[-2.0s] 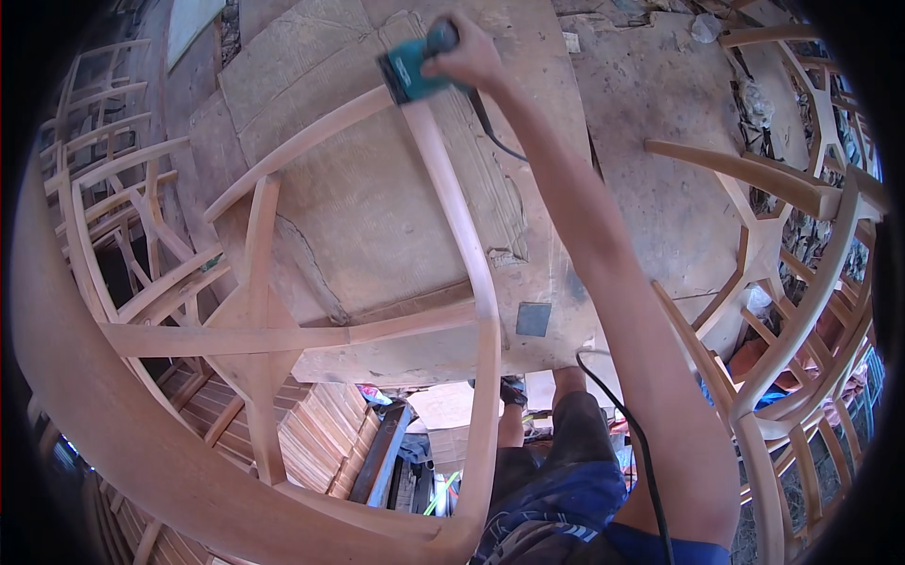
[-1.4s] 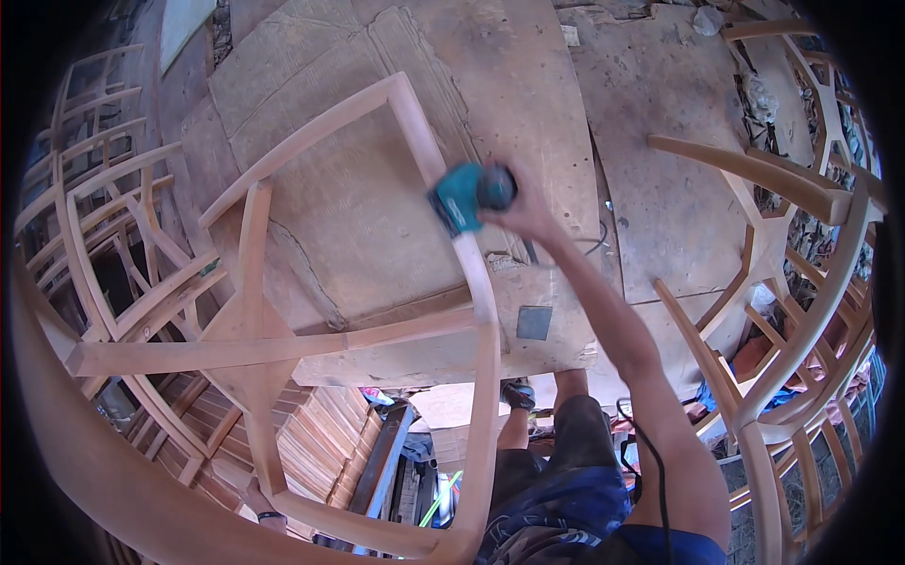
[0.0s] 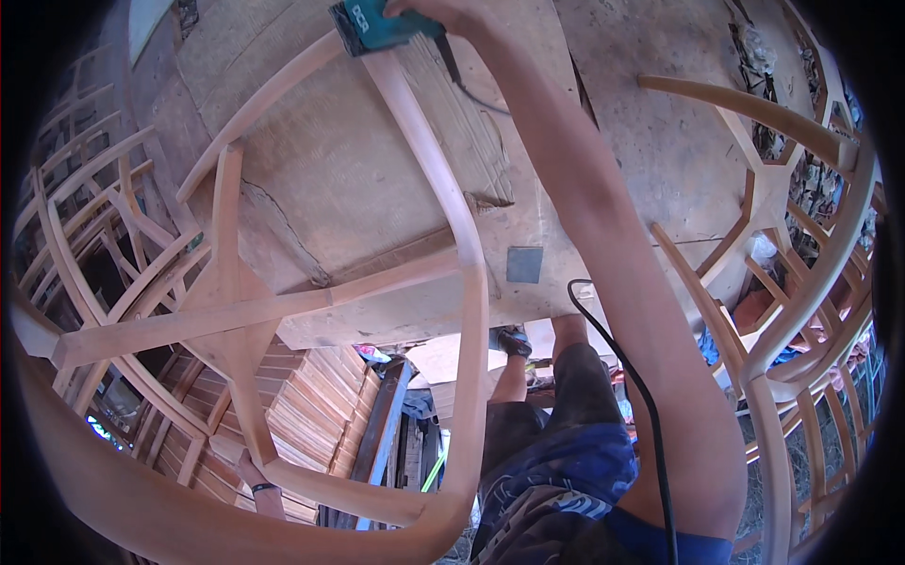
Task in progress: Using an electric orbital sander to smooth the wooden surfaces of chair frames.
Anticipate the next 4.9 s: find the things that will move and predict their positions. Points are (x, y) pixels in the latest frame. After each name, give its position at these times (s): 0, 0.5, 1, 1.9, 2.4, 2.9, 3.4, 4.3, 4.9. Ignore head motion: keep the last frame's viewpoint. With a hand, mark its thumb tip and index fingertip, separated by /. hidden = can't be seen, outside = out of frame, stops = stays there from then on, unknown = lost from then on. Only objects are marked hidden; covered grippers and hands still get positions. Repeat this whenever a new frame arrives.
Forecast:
teal electric orbital sander: (376, 23) (475, 219) (418, 88) (477, 228) (447, 194) (362, 60) (399, 113) (584, 292) (572, 299)
wooden chair frame: (283, 305) (287, 303) (292, 298) (294, 297) (297, 295) (292, 302) (292, 304) (329, 296) (329, 296)
left hand: (245, 446)/(253, 444) (244, 444)/(253, 439) (244, 443)/(253, 443) (246, 442)/(255, 442) (252, 455)/(258, 449) (254, 454)/(251, 442) (265, 453)/(247, 435) (382, 56)/(386, 27) (455, 193)/(464, 170)
right hand: (391, 9)/outside (489, 234)/(495, 188) (432, 92)/(442, 51) (484, 238)/(494, 198) (454, 216)/(453, 177) (365, 67)/(365, 22) (408, 122)/(404, 78) (588, 310)/(620, 282) (573, 322)/(607, 294)

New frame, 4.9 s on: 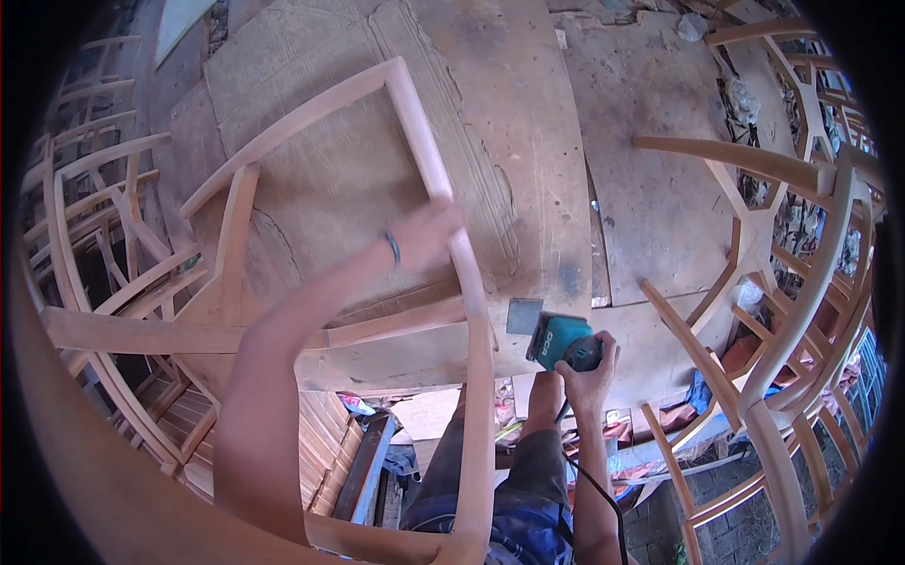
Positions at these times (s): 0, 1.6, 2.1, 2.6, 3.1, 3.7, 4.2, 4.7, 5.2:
wooden chair frame: (325, 338) (224, 318) (242, 302) (259, 300) (248, 311) (237, 322) stops
left hand: (450, 246)/(459, 226) (405, 505)/(408, 488) (415, 508)/(402, 488) (416, 493)/(368, 503) (395, 535)/outside unknown

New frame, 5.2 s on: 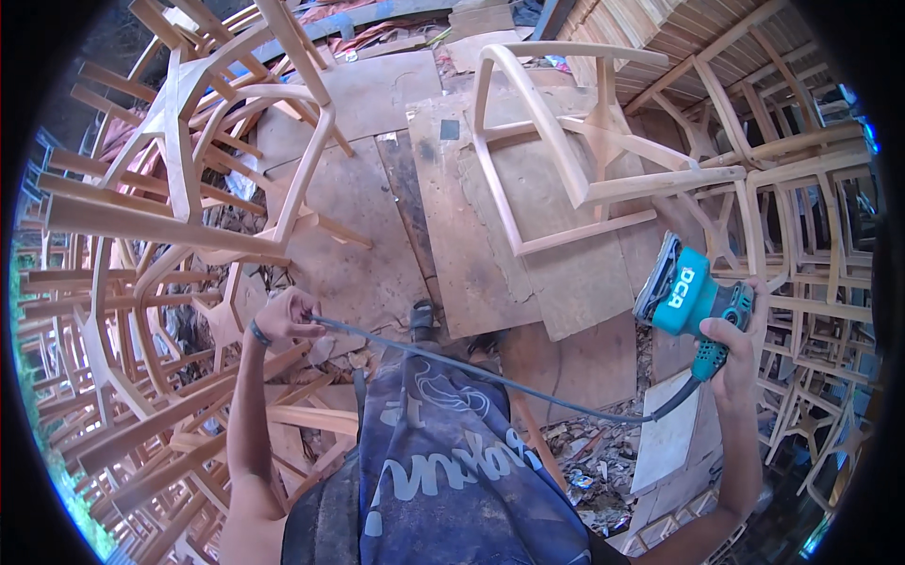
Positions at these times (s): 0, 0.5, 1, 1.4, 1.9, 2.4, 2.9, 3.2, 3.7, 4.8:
teal electric orbital sander: (693, 297) (721, 295) (658, 282) (608, 157) (558, 120) (526, 93) (529, 82) (568, 154) (544, 118) (682, 429)
wooden chair frame: (587, 141) (587, 141) (587, 141) (587, 141) (594, 136) (590, 126) (600, 124) (601, 141) (594, 134) (608, 156)
left hand: (319, 329)/(315, 329) (285, 235)/(275, 259) (329, 95)/(315, 101) (409, 165)/(409, 146) (500, 63)/(486, 62) (483, 69)/(487, 58) (471, 76)/(486, 55) (492, 77)/(489, 63) (488, 80)/(471, 70) (636, 232)/(621, 221)
right hand: (711, 324)/(741, 275) (730, 313)/(748, 286) (667, 305)/(696, 282) (621, 184)/(637, 142) (571, 133)/(574, 101) (532, 92)/(538, 70) (532, 73)/(537, 51) (576, 159)/(579, 129) (550, 114)/(554, 91) (689, 438)/(700, 437)

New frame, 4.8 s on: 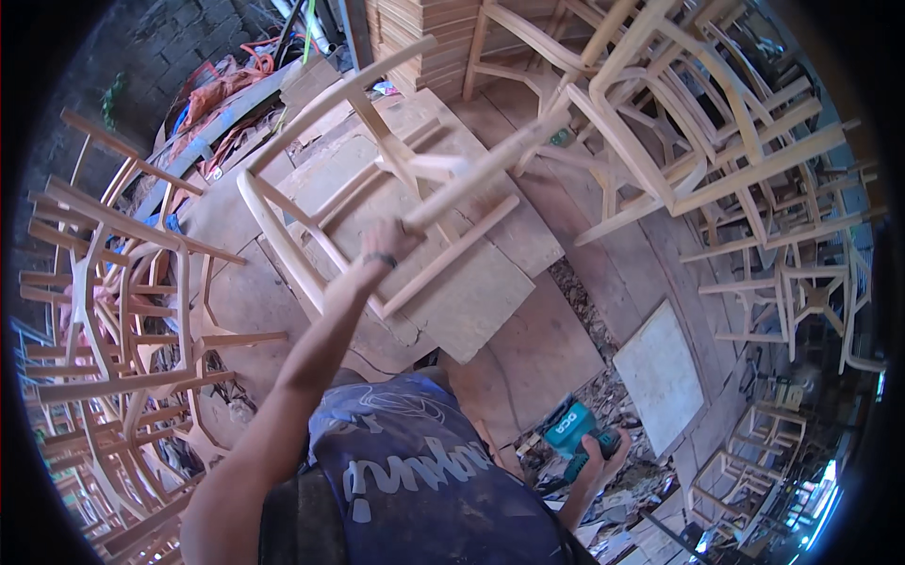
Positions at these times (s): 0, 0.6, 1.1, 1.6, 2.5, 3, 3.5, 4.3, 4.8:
teal electric orbital sander: (577, 431) (568, 359) (363, 368) (319, 341) (275, 308) (258, 234) (268, 283) (252, 263) (267, 321)
wooden chair frame: (396, 169) (385, 234) (350, 249) (358, 243) (346, 230) (347, 225) (346, 234) (342, 237) (338, 251)
left hand: (422, 238)/(406, 234) (458, 335)/(442, 323) (325, 346)/(316, 340) (322, 343)/(346, 341) (324, 360)/(341, 348) (320, 358)/(341, 355) (328, 375)/(352, 368) stops
right hand: (590, 440)/(614, 430) (590, 386)/(638, 359) (390, 392)/(411, 304) (317, 336)/(327, 290) (270, 294)/(273, 264) (241, 221)/(250, 196) (261, 272)/(263, 244) (241, 251)/(242, 224) (267, 318)/(257, 293)

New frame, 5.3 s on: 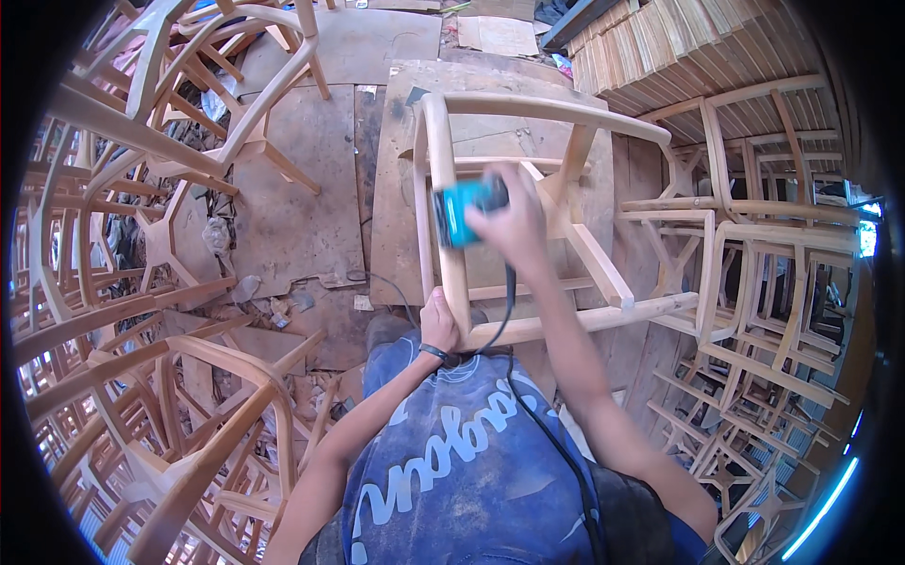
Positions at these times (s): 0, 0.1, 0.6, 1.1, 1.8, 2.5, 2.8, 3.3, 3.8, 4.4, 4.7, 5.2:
teal electric orbital sander: (468, 210) (476, 260) (465, 157) (467, 151) (501, 246) (499, 282) (487, 258) (577, 264) (616, 276) (511, 249) (502, 244) (502, 274)
wooden chair frame: (554, 202) (553, 201) (562, 201) (569, 206) (567, 213) (560, 210) (560, 208) (566, 208) (566, 208) (590, 219) stops
left hand: (438, 289)/(452, 295) (439, 290)/(450, 295) (431, 293)/(443, 300) (430, 302)/(437, 307) (432, 283)/(444, 288) (438, 274)/(458, 274) (444, 276)/(458, 271) (432, 248)/(431, 232) (409, 328)/(419, 328) (451, 313)/(434, 285) (441, 309)/(426, 286) unknown
right hand: (475, 209)/(491, 179) (484, 254)/(500, 221) (469, 147)/(486, 121) (474, 140)/(489, 115) (512, 244)/(525, 218) (506, 290)/(516, 254) (493, 264)/(504, 224) (576, 280)/(613, 247) (639, 293)/(665, 275) (531, 246)/(537, 219) (526, 236)/(528, 216) (520, 268)/(527, 238)

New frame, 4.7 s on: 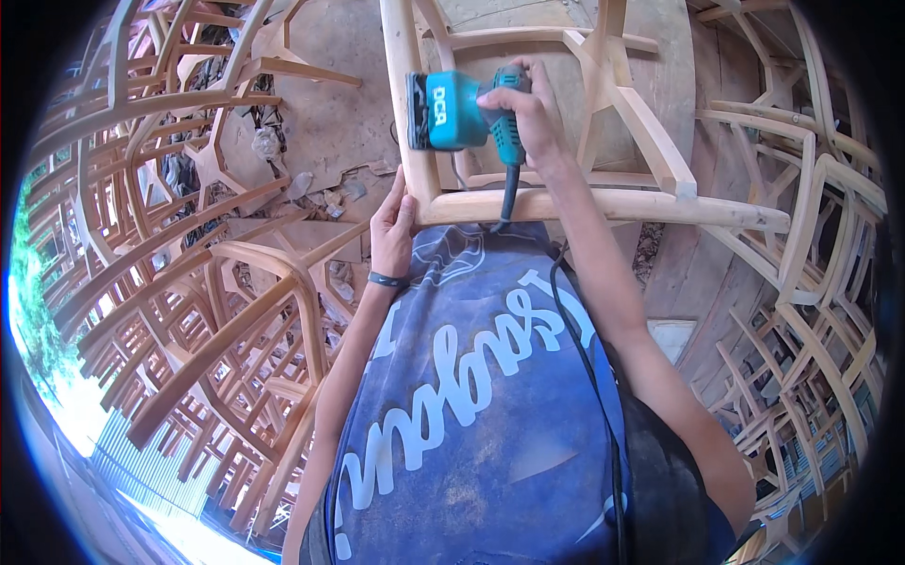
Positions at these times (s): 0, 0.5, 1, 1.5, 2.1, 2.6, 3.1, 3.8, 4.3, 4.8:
teal electric orbital sander: (464, 110) (453, 148) (430, 156) (402, 129) (510, 83) (559, 116) (417, 128) (453, 123) (571, 118) (497, 143)
wooden chair frame: (594, 73) (587, 74) (579, 75) (558, 76) (522, 141) (522, 141) (515, 85) (512, 77) (481, 98) (481, 98)
right hand: (490, 97)/(508, 73) (473, 138)/(496, 100) (443, 156)/(462, 103) (408, 122)/(415, 74) (511, 88)/(562, 25) (573, 119)/(621, 80) (423, 121)/(445, 71) (458, 127)/(479, 75) (590, 119)/(647, 86) (512, 141)/(558, 97)

